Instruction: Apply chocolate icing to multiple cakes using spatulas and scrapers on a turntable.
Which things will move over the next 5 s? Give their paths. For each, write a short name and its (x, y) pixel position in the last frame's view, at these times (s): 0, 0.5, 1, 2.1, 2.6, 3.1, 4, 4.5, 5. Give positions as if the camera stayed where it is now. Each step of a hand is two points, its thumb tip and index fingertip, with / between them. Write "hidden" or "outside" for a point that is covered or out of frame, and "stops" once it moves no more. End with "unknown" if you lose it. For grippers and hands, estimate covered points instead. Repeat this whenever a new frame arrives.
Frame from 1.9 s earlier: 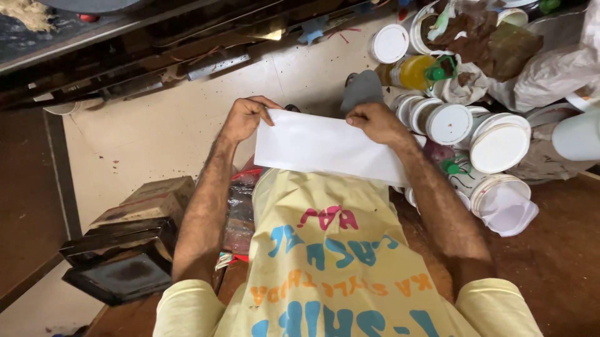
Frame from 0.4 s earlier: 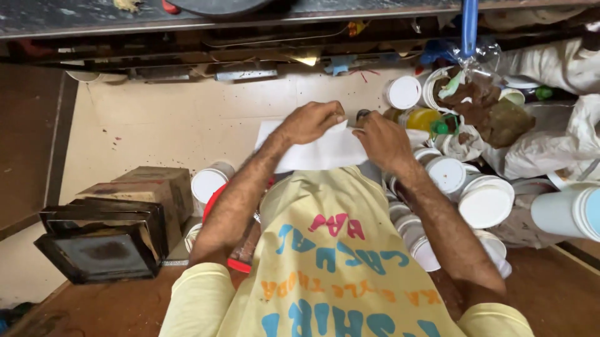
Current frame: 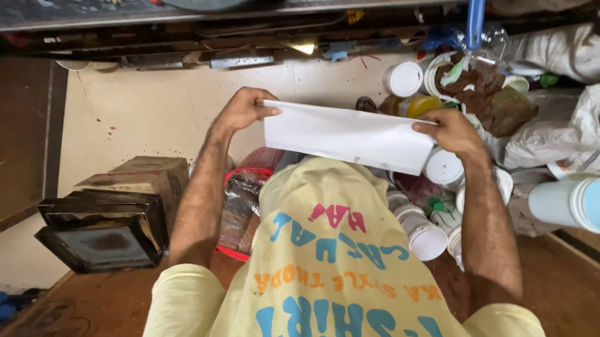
white paper sheet / piping cone: (347, 137) (412, 116) (335, 133) (322, 161) (310, 142) (303, 148) (301, 140) (271, 159) (361, 115)
left hand: (279, 114)/(279, 108) (232, 55)/(223, 51) (314, 107)/(312, 82) (292, 132)/(291, 129) (270, 115)/(263, 91) (275, 147)/(277, 109) (289, 142)/(282, 119) (323, 160)/(306, 126) (327, 104)/(317, 101)
right hand: (414, 130)/(415, 125) (454, 108)/(449, 109) (372, 118)/(363, 115) (369, 134)/(366, 119) (358, 120)/(357, 110) (370, 133)/(363, 124) (373, 130)/(367, 123) (336, 160)/(326, 140) (427, 110)/(427, 96)

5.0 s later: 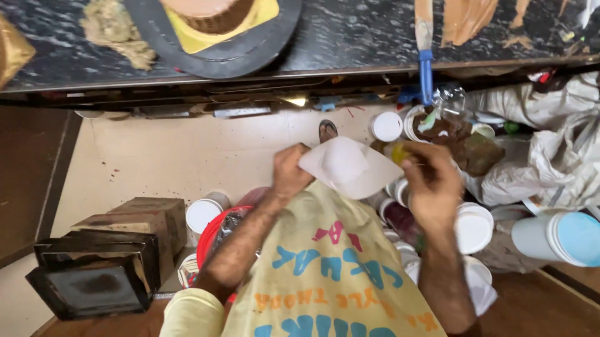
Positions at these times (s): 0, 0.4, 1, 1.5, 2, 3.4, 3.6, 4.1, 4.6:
white paper sheet / piping cone: (347, 167) (356, 169) (337, 134) (342, 129) (364, 118) (419, 124) (440, 125) (448, 102) (426, 82)
blue-handled icing spatula: (425, 43) (425, 43) outside (517, 33) (518, 43) hidden (488, 103) (511, 82) outside
left hand: (318, 157)/(309, 155) (334, 152)/(327, 153) (321, 137)/(316, 138) (341, 135)/(338, 124) (351, 110)/(347, 119) (390, 101)/(380, 92) (417, 104)/(403, 84) (438, 74)/(420, 50) (432, 80)/(407, 42)
right hand: (400, 164)/(399, 153) (377, 173)/(374, 172) (514, 50)/(506, 47) (534, 73)/(529, 50) (511, 95)/(515, 76) unknown

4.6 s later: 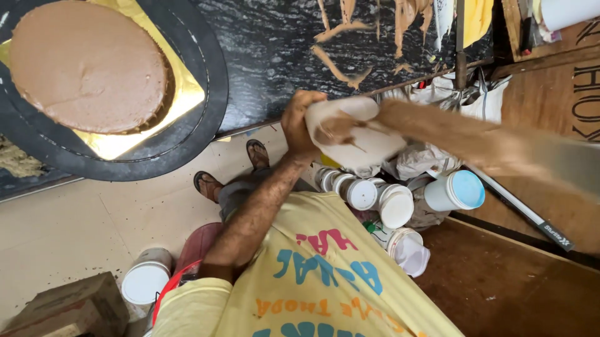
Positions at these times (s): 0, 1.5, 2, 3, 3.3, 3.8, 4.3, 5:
white paper sheet / piping cone: (349, 131) (291, 174) (289, 125) (282, 134) (279, 166) (249, 194) (264, 208) (253, 257)
blue-handled icing spatula: (497, 148) (374, 60) (389, 106) (356, 100) stops
left hand: (353, 127)/(323, 99) (299, 167)/(264, 142) (295, 131)/(252, 110) (304, 140)/(263, 118) (299, 165)/(268, 144) (270, 181)/(234, 169) (286, 212)/(267, 178) (276, 256)/(258, 215)
right hand: (438, 79)/(432, 56) (391, 84)/(389, 63) (411, 140)/(408, 141) (323, 114)/(318, 85) (298, 179)/(287, 173) (267, 207)/(258, 196) (260, 207)/(246, 194) (251, 263)/(237, 269)

